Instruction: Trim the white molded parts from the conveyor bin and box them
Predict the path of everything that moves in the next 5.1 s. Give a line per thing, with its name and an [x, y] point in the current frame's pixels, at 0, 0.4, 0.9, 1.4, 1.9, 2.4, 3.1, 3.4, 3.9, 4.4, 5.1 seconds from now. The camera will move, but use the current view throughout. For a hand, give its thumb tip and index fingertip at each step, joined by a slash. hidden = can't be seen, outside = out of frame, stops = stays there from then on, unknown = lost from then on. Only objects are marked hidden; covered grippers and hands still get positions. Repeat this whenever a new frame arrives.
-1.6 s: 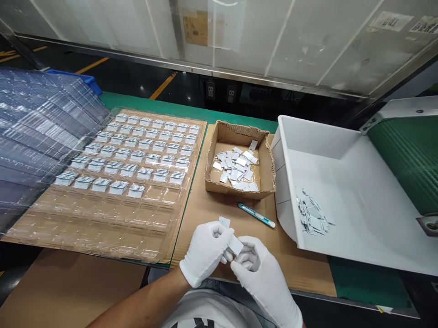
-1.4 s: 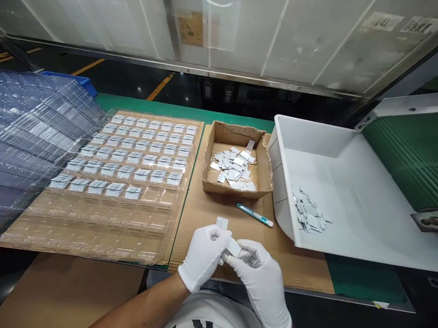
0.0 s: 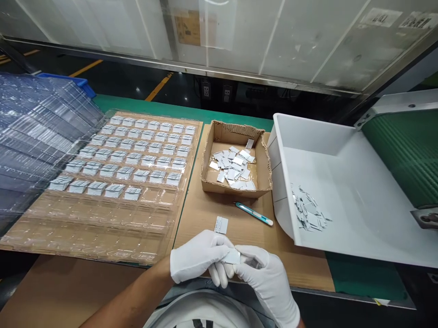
left hand: [238, 253]/[237, 264] [234, 247]/[239, 265] [234, 247]/[240, 261] [235, 246]/[239, 260] [234, 245]/[239, 258] [233, 246]/[237, 257] [233, 245]/[237, 257] [233, 244]/[237, 256] [237, 235]/[229, 262] [240, 238]/[223, 268] [236, 235]/[229, 262]
right hand: [231, 267]/[231, 254] [231, 271]/[232, 254] [232, 268]/[232, 253] [233, 266]/[233, 252] [232, 263]/[233, 250] [232, 264]/[233, 249] [233, 265]/[234, 250] [233, 265]/[233, 250] [230, 264]/[239, 265] [227, 269]/[241, 281] [225, 264]/[235, 251]

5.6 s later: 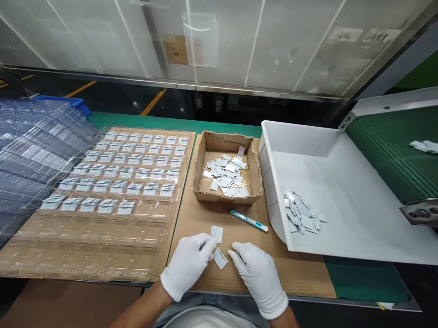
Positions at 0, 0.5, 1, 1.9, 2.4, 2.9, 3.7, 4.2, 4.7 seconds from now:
small white molded part: [220, 259] [221, 259] [225, 257] [214, 236] hidden hidden hidden hidden hidden
left hand: [215, 239]/[211, 258] [217, 260]/[219, 258] [219, 254]/[218, 265] [209, 242]/[215, 229] [211, 237]/[208, 226] [209, 234]/[208, 224] [207, 235]/[206, 225] [208, 234]/[207, 223] [237, 251]/[236, 240]
right hand: [234, 251]/[234, 249] [227, 252]/[227, 262] [228, 254]/[226, 252] [222, 232]/[219, 231] [305, 212]/[310, 211] [306, 213]/[309, 218] [299, 210]/[301, 210] [300, 205]/[305, 211] [263, 252]/[249, 255]

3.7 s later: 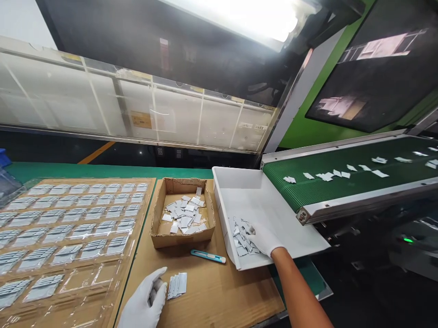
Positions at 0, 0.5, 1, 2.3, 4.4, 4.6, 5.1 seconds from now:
small white molded part: hidden hidden [205, 285] [188, 309] hidden hidden hidden
left hand: [164, 284]/[164, 274] [166, 284]/[165, 273] [193, 283]/[195, 277] [183, 289]/[188, 307] unknown
right hand: [247, 235]/[249, 234] [247, 229]/[251, 234] [214, 275]/[202, 280] [188, 319]/[193, 299] [246, 222]/[248, 226] [239, 232]/[232, 228] [184, 297]/[183, 285]

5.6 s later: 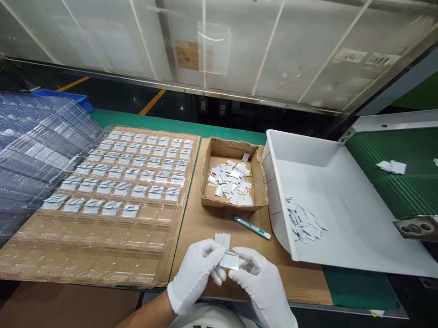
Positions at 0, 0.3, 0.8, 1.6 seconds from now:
left hand: [229, 246]/[226, 260] [227, 246]/[227, 260] [227, 250]/[224, 266] [241, 265]/[233, 284]
right hand: [229, 274]/[228, 252] [229, 275]/[228, 254] [231, 270]/[228, 253] [235, 247]/[226, 250]

